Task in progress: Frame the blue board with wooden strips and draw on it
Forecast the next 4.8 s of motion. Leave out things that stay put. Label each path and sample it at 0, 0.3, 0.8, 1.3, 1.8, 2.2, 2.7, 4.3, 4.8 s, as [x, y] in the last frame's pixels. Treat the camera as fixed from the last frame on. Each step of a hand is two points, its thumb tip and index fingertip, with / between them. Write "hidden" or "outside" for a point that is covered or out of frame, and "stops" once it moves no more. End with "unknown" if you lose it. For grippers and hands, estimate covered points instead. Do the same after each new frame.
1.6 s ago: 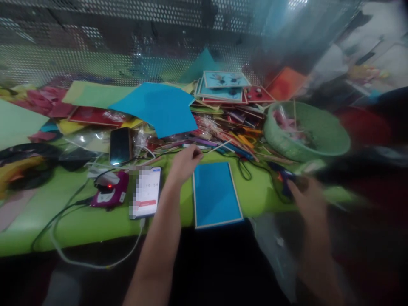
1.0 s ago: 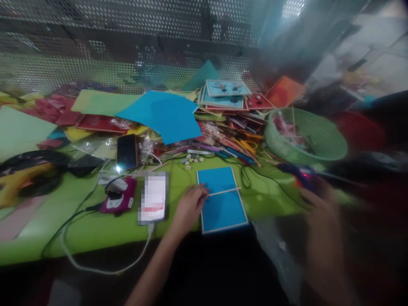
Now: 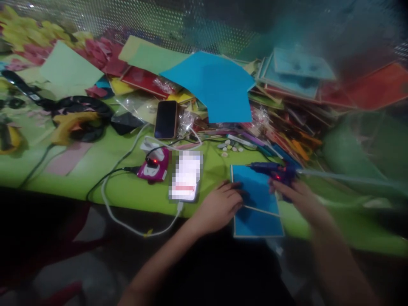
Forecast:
dark blue hot glue gun: [280, 174] [267, 173] [265, 172] [264, 172] [264, 173] [275, 174] [282, 174] [290, 181] [289, 180]
thin wooden strip: [259, 211] [259, 210] [259, 210] [259, 210] [259, 210] [259, 210] [258, 206] [232, 146] [233, 149]
left hand: [242, 205]/[242, 208] [243, 204]/[242, 206] [243, 204]/[241, 207] [243, 204]/[242, 207] [243, 204]/[242, 206] [243, 204]/[242, 207] [242, 201]/[243, 205] [236, 161]/[236, 166] [234, 159]/[234, 161]
right hand: [272, 181]/[271, 190] [258, 180]/[260, 192] [256, 180]/[259, 191] [256, 180]/[258, 191] [255, 180]/[259, 190] [265, 182]/[268, 193] [272, 181]/[272, 193] [285, 188]/[277, 196] [283, 189]/[275, 192]

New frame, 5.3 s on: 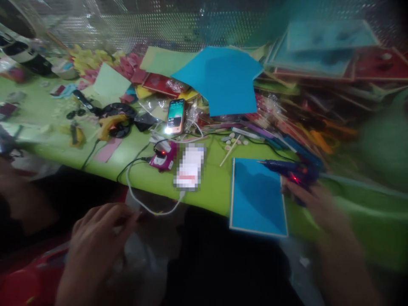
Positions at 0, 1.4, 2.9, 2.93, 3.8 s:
dark blue hot glue gun: [297, 174] [273, 165] [280, 166] [280, 166] [285, 167]
left hand: [136, 212]/[134, 218] [238, 207]/[242, 198] stops
right hand: [284, 181]/[283, 191] [260, 174]/[266, 185] [268, 175]/[276, 189] [268, 175]/[276, 189] [269, 175]/[276, 186]

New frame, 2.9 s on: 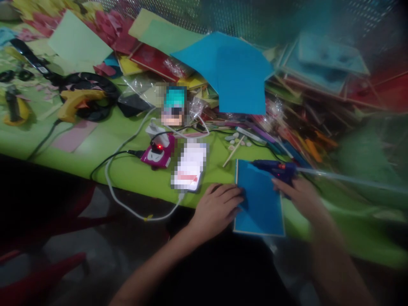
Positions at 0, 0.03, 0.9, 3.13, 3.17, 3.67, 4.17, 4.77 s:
dark blue hot glue gun: [283, 171] [283, 171] [290, 172] hidden hidden [291, 174] [291, 174] [296, 175]

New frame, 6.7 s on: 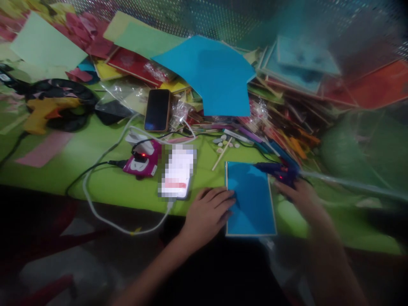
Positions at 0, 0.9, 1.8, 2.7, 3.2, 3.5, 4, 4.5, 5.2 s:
dark blue hot glue gun: [284, 173] [289, 175] [289, 175] [298, 177] [291, 175] [290, 175] [292, 175] [293, 176] [299, 178]
right hand: [274, 182]/[278, 192] [278, 182]/[283, 193] [278, 183]/[282, 191] [285, 184]/[289, 196] [280, 183]/[284, 194] [279, 183]/[284, 194] [280, 184]/[283, 193] [280, 184]/[283, 193] [285, 185]/[290, 195]

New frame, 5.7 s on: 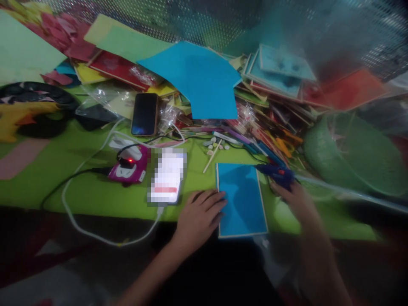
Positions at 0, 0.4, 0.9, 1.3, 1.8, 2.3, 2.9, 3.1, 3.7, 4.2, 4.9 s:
dark blue hot glue gun: [282, 175] [305, 180] [338, 193] [319, 195] stops
thin wooden strip: [212, 156] [212, 156] [212, 156] [212, 156] [213, 156] [232, 146] [235, 165] stops
left hand: [224, 210]/[228, 203] [222, 210]/[228, 202] [221, 209]/[228, 202] [222, 210]/[229, 204] [225, 193]/[227, 184] [226, 191]/[226, 185] [224, 188]/[225, 180] [224, 187]/[225, 180] [226, 186]/[226, 170] stops
right hand: [270, 183]/[275, 191] [290, 183]/[289, 190] [320, 192]/[317, 199] unknown

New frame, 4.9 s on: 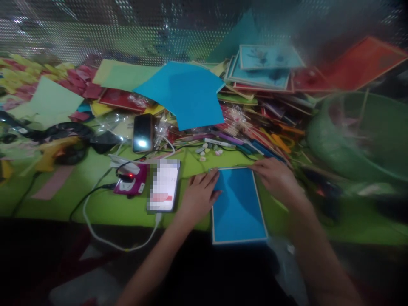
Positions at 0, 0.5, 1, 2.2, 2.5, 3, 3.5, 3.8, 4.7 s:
thin wooden strip: [232, 167] [233, 168] [231, 168] [224, 169] [220, 168] [226, 168] [232, 168] [232, 168] [229, 173]
left hand: [219, 189]/[220, 174] [219, 189]/[220, 173] [209, 180]/[210, 167] [202, 179]/[206, 171] [204, 181]/[207, 178] [206, 182]/[208, 175] [216, 184]/[213, 168] [217, 183]/[214, 168] [212, 184]/[213, 168]
right hand: [259, 171]/[247, 168] [254, 175]/[247, 169] [252, 173]/[245, 166] [232, 179]/[224, 170] [221, 179]/[213, 170] [221, 178]/[215, 169] [257, 175]/[251, 166] [254, 177]/[249, 167] [259, 210]/[257, 194]

